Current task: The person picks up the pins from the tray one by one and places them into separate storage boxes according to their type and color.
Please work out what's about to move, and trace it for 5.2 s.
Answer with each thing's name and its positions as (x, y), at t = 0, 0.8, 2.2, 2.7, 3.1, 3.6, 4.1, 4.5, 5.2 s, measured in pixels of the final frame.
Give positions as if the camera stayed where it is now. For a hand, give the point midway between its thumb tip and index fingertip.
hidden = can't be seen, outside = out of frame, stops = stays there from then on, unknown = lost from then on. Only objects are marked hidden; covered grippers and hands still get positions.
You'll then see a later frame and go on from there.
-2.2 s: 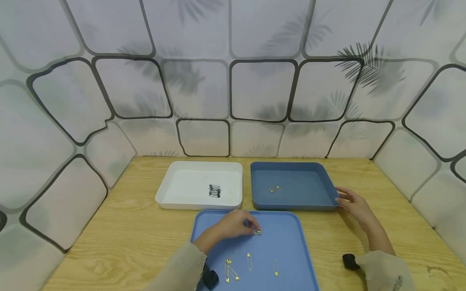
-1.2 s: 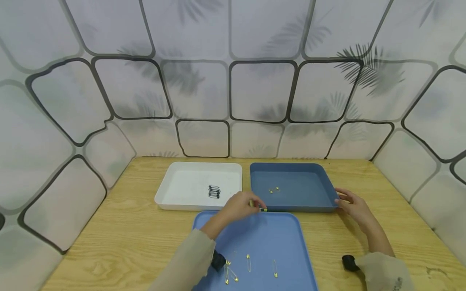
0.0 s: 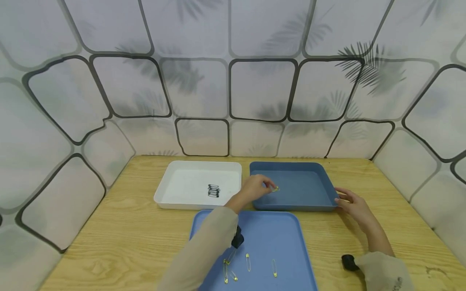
left hand: (273, 189) (278, 188) (281, 189) (275, 196) (267, 206) (253, 224) (241, 236) (241, 240) (235, 248)

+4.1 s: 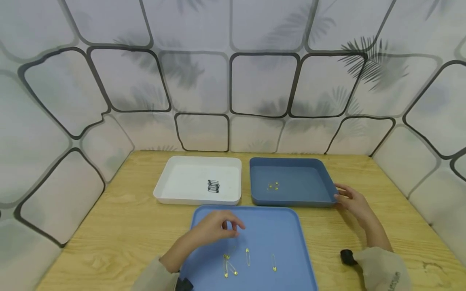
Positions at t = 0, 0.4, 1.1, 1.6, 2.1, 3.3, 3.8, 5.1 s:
gold safety pin: (231, 252) (231, 252) (231, 252) (231, 252) (230, 254) (233, 252) (230, 249) (239, 204)
left hand: (241, 232) (242, 236) (235, 244) (232, 251) (231, 254) (228, 251) (227, 247) (239, 204)

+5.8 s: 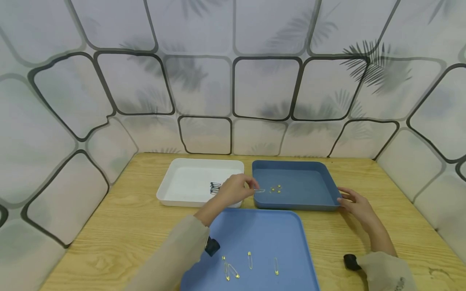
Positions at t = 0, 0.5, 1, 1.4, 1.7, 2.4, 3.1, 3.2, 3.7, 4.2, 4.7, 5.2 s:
gold safety pin: (259, 191) (267, 186) (273, 185) (276, 184) (276, 185) (279, 188) hidden hidden hidden (272, 190) stops
left hand: (256, 190) (263, 185) (269, 184) (272, 183) (273, 184) (277, 188) (276, 190) (276, 190) (277, 188) (273, 190) (265, 201) (252, 215)

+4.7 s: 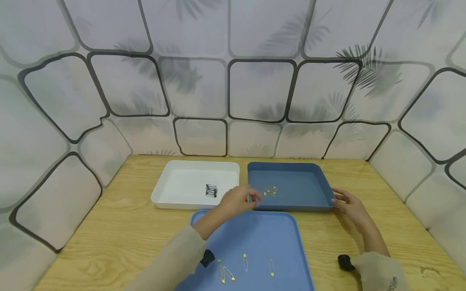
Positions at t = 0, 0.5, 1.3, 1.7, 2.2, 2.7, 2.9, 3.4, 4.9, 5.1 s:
gold safety pin: (220, 266) (220, 266) (220, 266) (220, 266) (220, 266) (220, 266) (221, 264) (225, 265) (231, 234) (233, 227)
left hand: (260, 203) (248, 216) (233, 243) (233, 250) (228, 257) (223, 263) (223, 265) (222, 266) (230, 233) (232, 226)

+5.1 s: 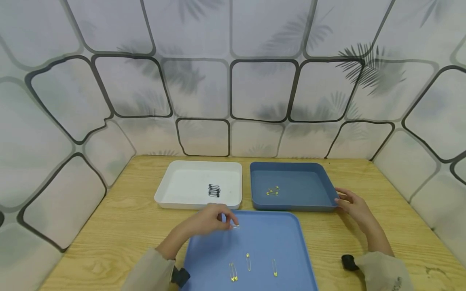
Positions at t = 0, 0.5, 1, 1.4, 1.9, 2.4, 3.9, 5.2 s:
gold safety pin: (236, 226) (242, 212) (246, 202) (250, 198) (256, 193) (261, 190) (271, 187) (280, 188)
left hand: (235, 226) (241, 211) (245, 203) (249, 197) (254, 193) (259, 190) (270, 185) (279, 188)

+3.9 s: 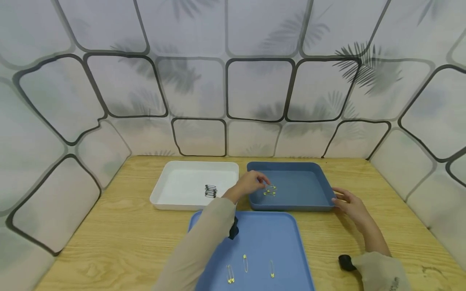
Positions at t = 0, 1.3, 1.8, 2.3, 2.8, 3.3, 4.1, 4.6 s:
left hand: (267, 185) (276, 188) (276, 189) (276, 189) (275, 187) (275, 187) (264, 207) (253, 219)

